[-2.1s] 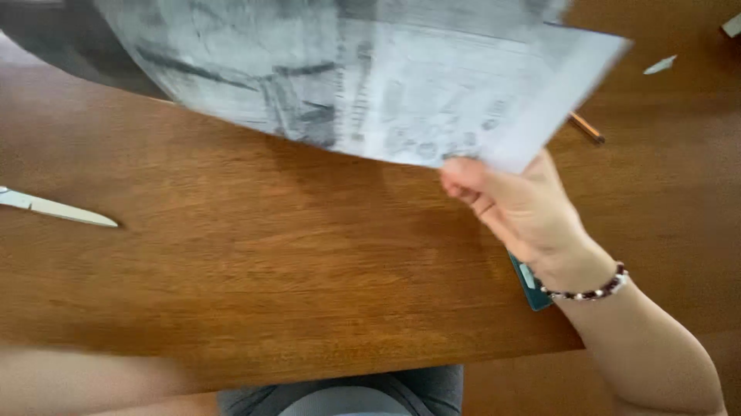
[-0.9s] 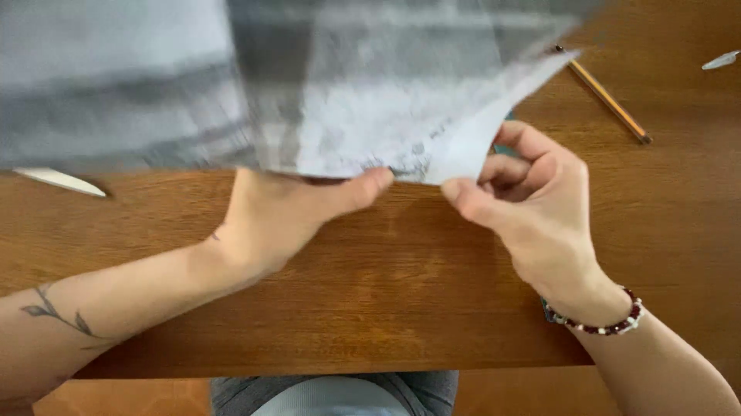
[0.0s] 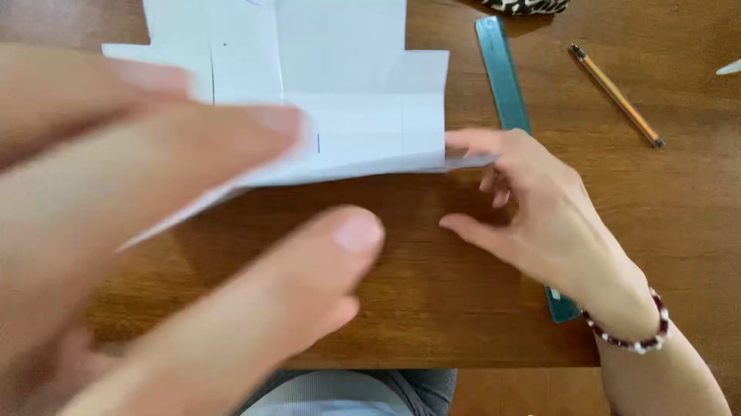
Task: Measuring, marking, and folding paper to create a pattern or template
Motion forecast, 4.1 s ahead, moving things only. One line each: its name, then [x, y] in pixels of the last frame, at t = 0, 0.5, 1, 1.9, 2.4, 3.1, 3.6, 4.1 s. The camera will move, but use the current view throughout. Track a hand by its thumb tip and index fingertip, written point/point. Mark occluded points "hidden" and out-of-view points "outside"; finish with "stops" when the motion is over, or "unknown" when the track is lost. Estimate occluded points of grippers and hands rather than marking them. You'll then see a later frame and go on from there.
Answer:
cut paper template with a printed side: [295, 116] [251, 150] [273, 141] [279, 114] [265, 118] [264, 121] stops
left hand: [352, 340]/[380, 300] [277, 303]/[325, 260] [222, 294]/[264, 253] [301, 189]/[299, 171] [342, 261]/[373, 188] [351, 255]/[374, 187] [345, 257]/[371, 184] [344, 254]/[374, 189]
right hand: [448, 224]/[447, 151] [422, 259]/[404, 229] [436, 252]/[426, 238] [405, 244]/[384, 208] [400, 241]/[394, 194] [398, 239]/[394, 198] [395, 241]/[392, 198] [393, 245]/[392, 201]

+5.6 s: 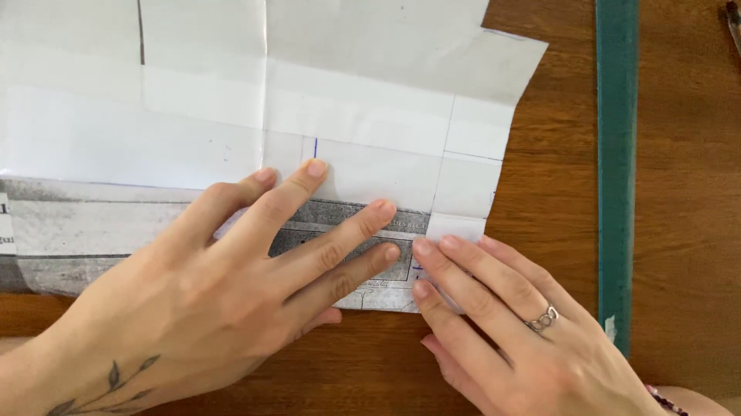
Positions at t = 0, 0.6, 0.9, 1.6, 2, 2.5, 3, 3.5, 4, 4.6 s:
cut paper template with a printed side: [249, 129] [244, 125] [242, 137] [210, 171] [211, 177] [211, 176] [212, 173] [214, 174] [214, 175] [211, 180]
left hand: [333, 313]/[398, 242] [336, 312]/[401, 242] [327, 334]/[388, 256] [316, 321]/[390, 253] [343, 296]/[378, 248] [346, 307]/[389, 251] [341, 304]/[394, 246] [344, 305]/[392, 246] [341, 298]/[393, 248] [341, 305]/[386, 250]
right hand: [423, 333]/[425, 287] [437, 304]/[442, 244] [463, 112]/outside [436, 128]/[404, 130] [427, 134]/[401, 128] [445, 153]/[410, 140] [463, 147]/[444, 138] [465, 137]/[443, 138] [428, 239]/[448, 141] [413, 279]/[442, 146]

